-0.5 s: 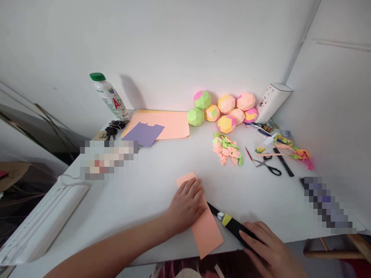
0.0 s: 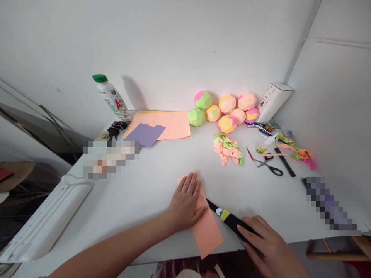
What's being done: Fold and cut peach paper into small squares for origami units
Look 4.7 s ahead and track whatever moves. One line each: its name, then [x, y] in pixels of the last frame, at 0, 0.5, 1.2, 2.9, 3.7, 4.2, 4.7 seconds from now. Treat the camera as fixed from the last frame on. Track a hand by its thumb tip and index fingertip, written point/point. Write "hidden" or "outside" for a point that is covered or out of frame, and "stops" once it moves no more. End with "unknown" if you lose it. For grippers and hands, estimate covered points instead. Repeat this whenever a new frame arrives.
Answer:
black and yellow utility knife: [234, 223] [227, 210] [218, 193] [279, 189] stops
peach paper strip: [201, 214] [201, 214] [201, 215] [196, 198] [194, 175] [188, 187] [186, 186]
peach paper strip: [201, 214] [201, 214] [201, 215] [196, 198] [194, 175] [191, 185] [188, 186]
left hand: [206, 207]/[200, 181] [207, 207]/[199, 180] [206, 207]/[200, 179] [187, 186]/[193, 178] [184, 175]/[195, 189] [188, 175]/[194, 180] [186, 174]/[191, 179]
right hand: [249, 237]/[236, 227] [239, 220]/[228, 212] [228, 202]/[217, 195] [206, 228]/[203, 226] [205, 197]/[208, 198] [202, 210]/[200, 198] [210, 197]/[204, 198]

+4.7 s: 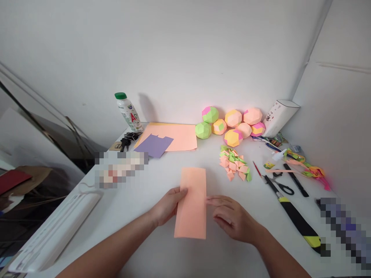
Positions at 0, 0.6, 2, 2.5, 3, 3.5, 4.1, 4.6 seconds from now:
peach paper strip: [191, 202] [177, 192] stops
peach paper strip: [194, 202] [213, 208] [217, 221] stops
left hand: [192, 189]/[197, 194] [180, 187]/[178, 183] [213, 265]/[217, 232] [212, 267]/[216, 232] [214, 263]/[216, 231] [214, 262]/[215, 231] [214, 242]/[211, 219] [214, 244]/[215, 228]
right hand: [216, 216]/[210, 217] [223, 223]/[217, 228] [229, 215]/[222, 206] [229, 216]/[220, 202] [228, 216]/[219, 198] [227, 215]/[219, 200] [229, 215]/[220, 202] [229, 214]/[221, 203]

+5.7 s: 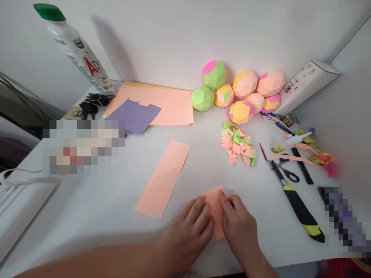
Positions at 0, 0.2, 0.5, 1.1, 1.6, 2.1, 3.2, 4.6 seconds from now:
peach paper strip: [216, 212] [216, 212] [216, 213] [217, 212] [217, 213] [219, 212] [224, 214] [223, 213]
left hand: [205, 234]/[210, 218] [206, 233]/[211, 214] [208, 225]/[212, 208] [207, 202]/[212, 201] [210, 205]/[211, 206] [210, 204]/[211, 204] [219, 239]/[214, 207] [220, 241]/[214, 207]
right hand: [231, 206]/[221, 191] [231, 206]/[222, 191] [232, 206]/[221, 191] [230, 204]/[221, 189] [228, 207]/[224, 193] [232, 223]/[230, 202] [247, 226]/[259, 207] [234, 227]/[232, 185]

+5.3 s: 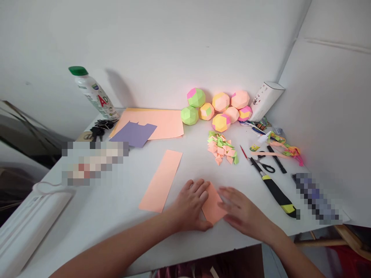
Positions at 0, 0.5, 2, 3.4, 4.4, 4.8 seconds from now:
peach paper strip: [213, 204] [210, 203] [202, 199] stops
left hand: [212, 227]/[206, 199] [211, 232]/[206, 200] [205, 225]/[207, 218] [204, 224]/[203, 210] [206, 225]/[203, 208] [210, 242]/[204, 210]
right hand: [227, 211]/[218, 202] [221, 217]/[217, 222] [210, 188]/[207, 190] stops

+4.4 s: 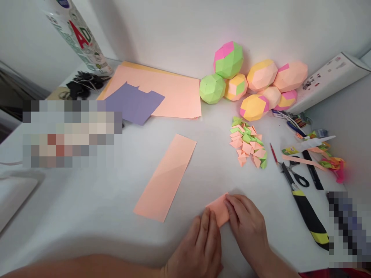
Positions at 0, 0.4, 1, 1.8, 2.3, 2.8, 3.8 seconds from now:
peach paper strip: [219, 211] [218, 211] [221, 207] [226, 208] [219, 213] [223, 207] [223, 200]
left hand: [222, 251]/[219, 225] [223, 268]/[219, 225] outside/[214, 231] [221, 221]/[214, 226] [217, 210]/[214, 221] [216, 204]/[212, 216] [228, 207]/[214, 187]
right hand: [232, 202]/[226, 198] [232, 203]/[226, 199] [226, 207]/[232, 190] [236, 222]/[232, 229] [226, 207]/[222, 211] [249, 192]/[246, 191] [238, 201]/[231, 193]

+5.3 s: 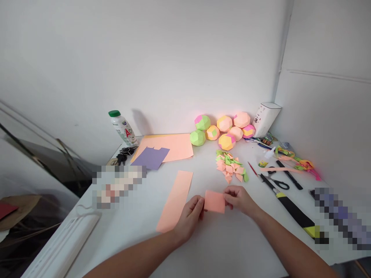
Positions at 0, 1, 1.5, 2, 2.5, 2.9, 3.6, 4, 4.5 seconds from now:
peach paper strip: [176, 201] [216, 235] [225, 240] [227, 227] [221, 227] [220, 227] [217, 222] [217, 220] [216, 218]
peach paper strip: [215, 202] [211, 180] stops
left hand: [204, 199]/[203, 211] [208, 233]/[215, 232] outside/[230, 240] [230, 277]/[229, 248] [222, 256]/[221, 256] [224, 253]/[221, 237] [223, 253]/[219, 233] [221, 249]/[218, 230] [221, 247]/[218, 230]
right hand: [223, 197]/[225, 201] [223, 197]/[219, 197] [244, 276]/[231, 260] [232, 210]/[228, 211] [228, 212]/[224, 204] [227, 211]/[222, 209] [227, 215]/[221, 213] [227, 214]/[221, 209] [226, 214]/[220, 207]

